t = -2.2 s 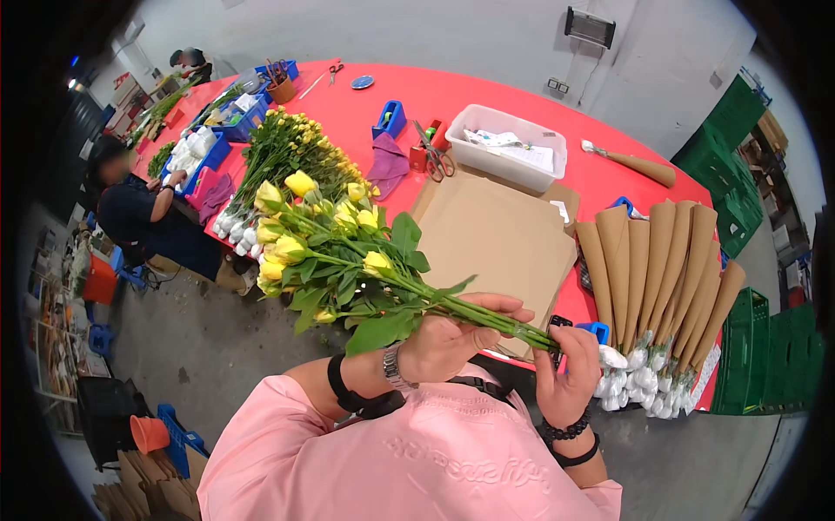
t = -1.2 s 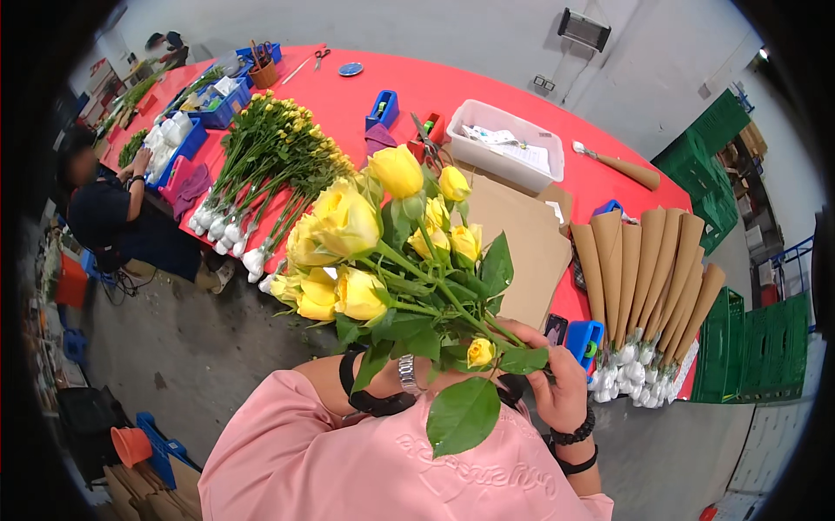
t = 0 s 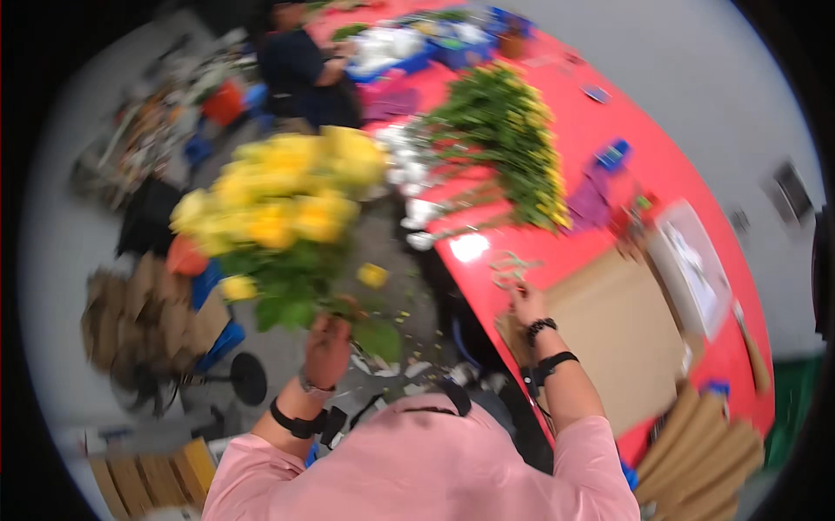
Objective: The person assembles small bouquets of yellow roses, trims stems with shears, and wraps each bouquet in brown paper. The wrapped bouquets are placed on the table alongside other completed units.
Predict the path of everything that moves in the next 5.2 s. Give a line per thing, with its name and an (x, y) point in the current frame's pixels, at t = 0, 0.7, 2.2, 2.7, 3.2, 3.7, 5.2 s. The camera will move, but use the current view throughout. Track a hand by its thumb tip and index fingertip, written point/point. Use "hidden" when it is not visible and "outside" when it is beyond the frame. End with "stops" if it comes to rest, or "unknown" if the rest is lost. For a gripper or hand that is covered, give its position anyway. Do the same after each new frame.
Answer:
yellow rose bouquet: (294, 254) (273, 261) (368, 203) (357, 204) (364, 227) (365, 229) (349, 243)
green-handled shears: (513, 268) (515, 266) (409, 354) (519, 331) (533, 316) (520, 317) (522, 351)
left hand: (334, 318)/(349, 302) (279, 341)/(319, 343) (353, 286)/(383, 281) (346, 292)/(354, 279) (334, 312)/(354, 308) (340, 319)/(339, 308) (327, 322)/(346, 332)
right hand: (510, 288)/(512, 283) (512, 270)/(519, 265) (429, 373)/(401, 343) (505, 349)/(526, 326) (519, 330)/(542, 312) (519, 329)/(531, 319) (509, 352)/(532, 338)

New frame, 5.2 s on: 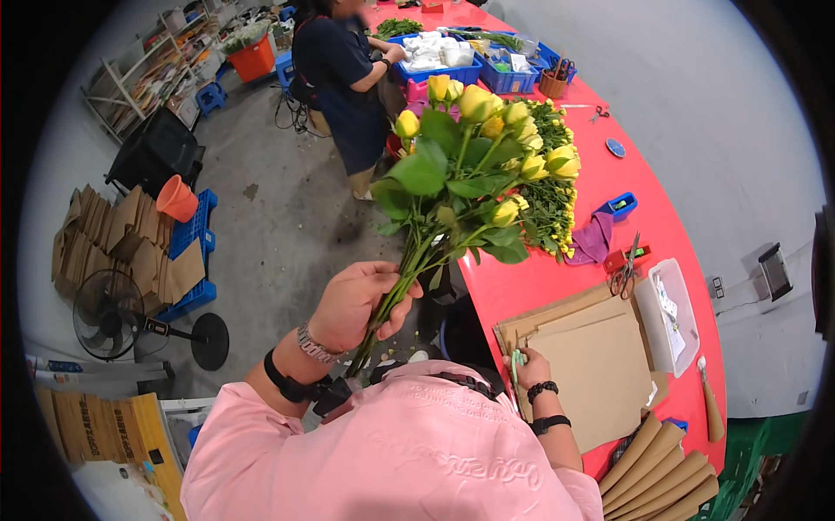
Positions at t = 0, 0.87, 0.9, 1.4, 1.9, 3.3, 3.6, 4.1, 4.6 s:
yellow rose bouquet: (444, 208) (392, 176) (395, 167) (543, 230) (641, 433) (569, 395) (579, 398) (550, 401) (535, 409)
green-handled shears: (517, 358) (554, 300) stops
brown paper sheet: (590, 375) (590, 375) (590, 375) (590, 375) (590, 375) (607, 400) (608, 404) (584, 391) (572, 392)
left hand: (396, 277)/(413, 292) (370, 227)/(390, 255) (376, 219)/(399, 250) (563, 290)/(577, 326) (553, 429)/(569, 420) (579, 364)/(572, 360) (579, 387)/(589, 375) (544, 396)/(561, 389) (527, 409)/(537, 403)
right hand: (505, 358)/(524, 350) (507, 297)/(515, 286) (497, 300)/(503, 288) (543, 368)/(546, 354) (602, 481)/(603, 470) (562, 418)/(581, 416) (563, 402)/(585, 405) (538, 414)/(548, 412) (524, 424)/(532, 424)

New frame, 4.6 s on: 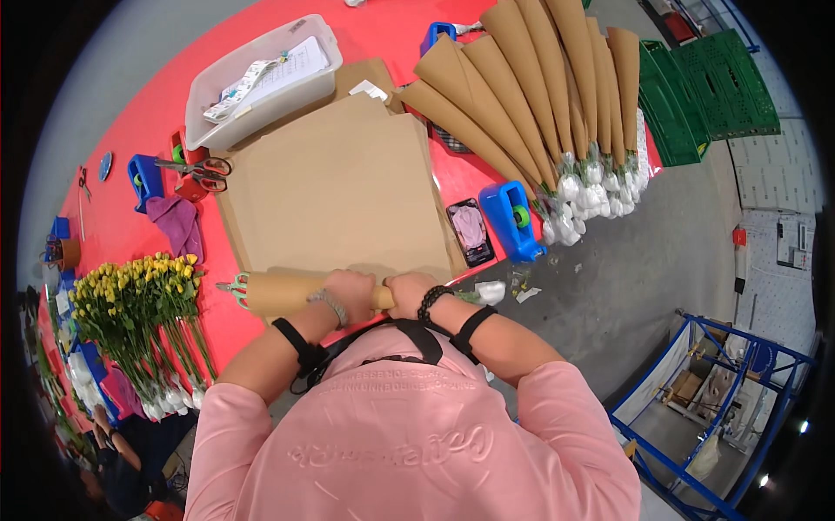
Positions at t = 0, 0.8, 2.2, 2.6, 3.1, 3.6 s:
yellow rose bouquet: (372, 296) (429, 332) (384, 362) (374, 361) (387, 342) (440, 318)
brown paper sheet: (333, 294) (405, 352) (374, 408) (381, 399) (400, 383) (450, 369)
left hand: (369, 315)/(364, 293) (426, 351)/(404, 329) (382, 379)/(361, 371) (376, 396)/(355, 385) (391, 378)/(369, 360) (435, 359)/(415, 341)
right hand: (391, 309)/(393, 291) (439, 343)/(440, 318) (472, 269)/(473, 259) (475, 236)/(473, 225) (528, 227)/(531, 217) (534, 252)/(539, 252)

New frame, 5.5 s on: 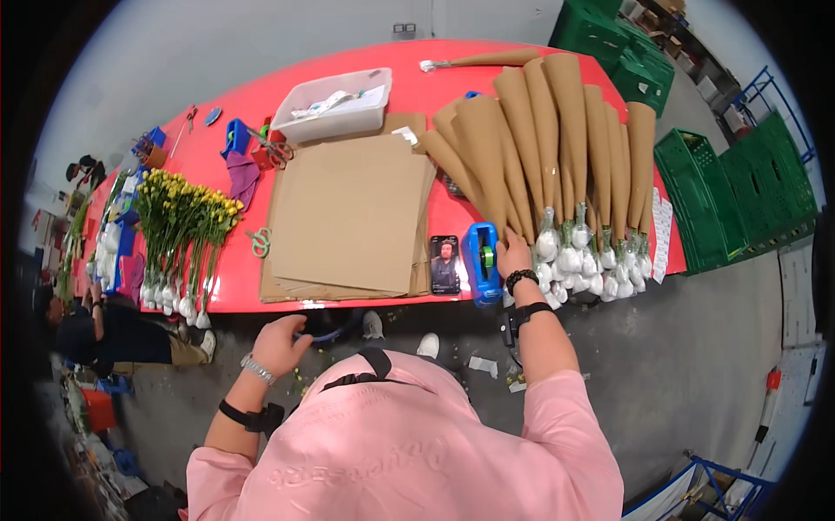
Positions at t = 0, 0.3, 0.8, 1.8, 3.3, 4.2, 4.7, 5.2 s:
yellow rose bouquet: hidden hidden hidden (135, 229) (163, 217) (144, 227) (125, 246) (151, 230)
left hand: (312, 339)/(306, 322) (255, 364)/(252, 366) (198, 304)/(199, 308) (138, 259)/(136, 257) (223, 324)/(227, 322) (134, 308)/(121, 290) (137, 296)/(134, 289) (188, 368)/(176, 362)
right hand: (499, 242)/(509, 225) (509, 253)/(521, 237) (490, 304)/(503, 294) (422, 399)/(428, 401) (222, 348)/(228, 320) (198, 360)/(200, 336) (196, 361)/(195, 339) (202, 354)/(205, 330)

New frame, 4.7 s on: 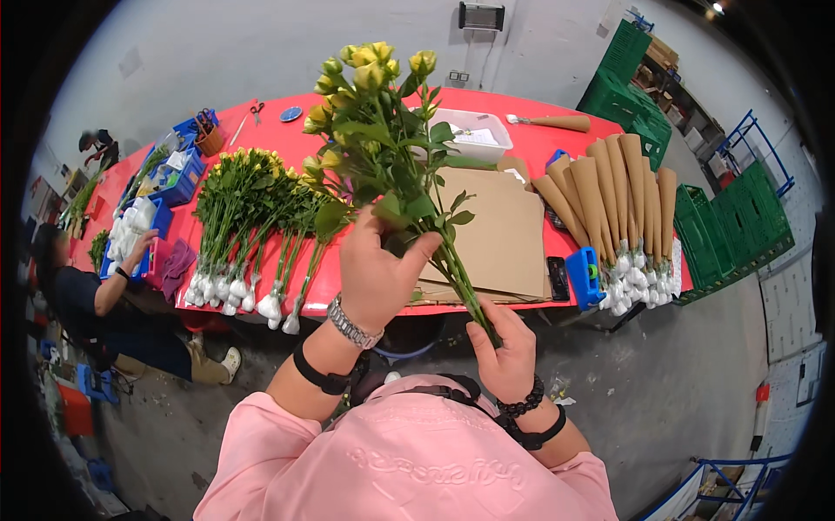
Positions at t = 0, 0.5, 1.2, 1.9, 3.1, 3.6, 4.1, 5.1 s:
yellow rose bouquet: (398, 169) (414, 172) (418, 177) (456, 180) (434, 195) (437, 203) (487, 199) (565, 208)
left hand: (433, 233)/(412, 224) (461, 335)/(450, 327) (408, 303)/(398, 297) (440, 314)/(439, 288) (468, 329)/(471, 314) (456, 332)/(464, 310) (504, 329)/(502, 308) (566, 288)/(572, 274)
right hand: (473, 325)/(481, 298) (476, 318)/(478, 292) (498, 329)/(484, 307) (509, 333)/(480, 325) (479, 343)/(464, 323) (469, 342)/(459, 328) (510, 339)/(485, 336) (587, 282)/(576, 275)

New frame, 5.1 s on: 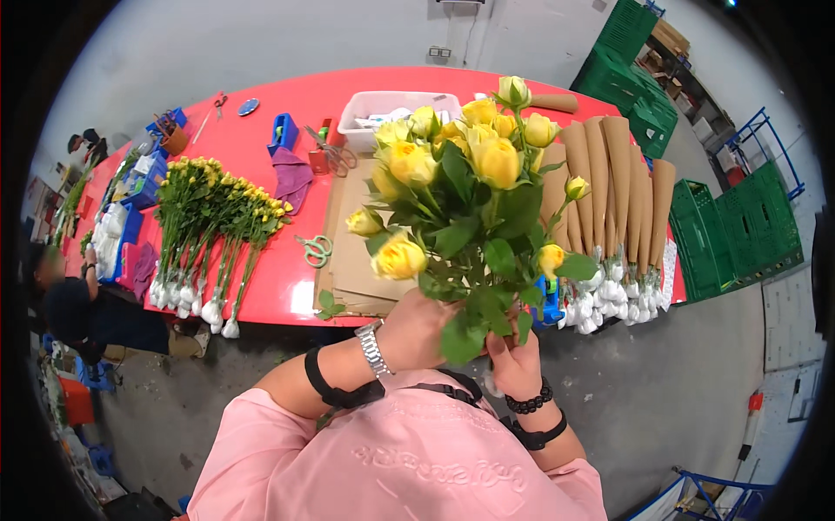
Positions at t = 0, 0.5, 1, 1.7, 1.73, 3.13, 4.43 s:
yellow rose bouquet: (476, 228) (464, 196) (464, 229) (391, 244) (390, 244) (420, 252) (415, 253)
brown paper sheet: (359, 241) (392, 243) (390, 202) (401, 202) (399, 201) (404, 246) (397, 249)
left hand: (464, 337)/(474, 319) (417, 310)/(423, 293) (408, 296)/(407, 290) (390, 283)/(387, 279) (389, 279)/(386, 275) (381, 253)/(372, 237) (395, 264)/(397, 243)
right hand: (492, 333)/(486, 318) (481, 278)/(487, 262) (481, 254)/(487, 233) (435, 263)/(432, 251) (435, 265)/(433, 252) (417, 262)/(427, 246) (415, 266)/(430, 249)

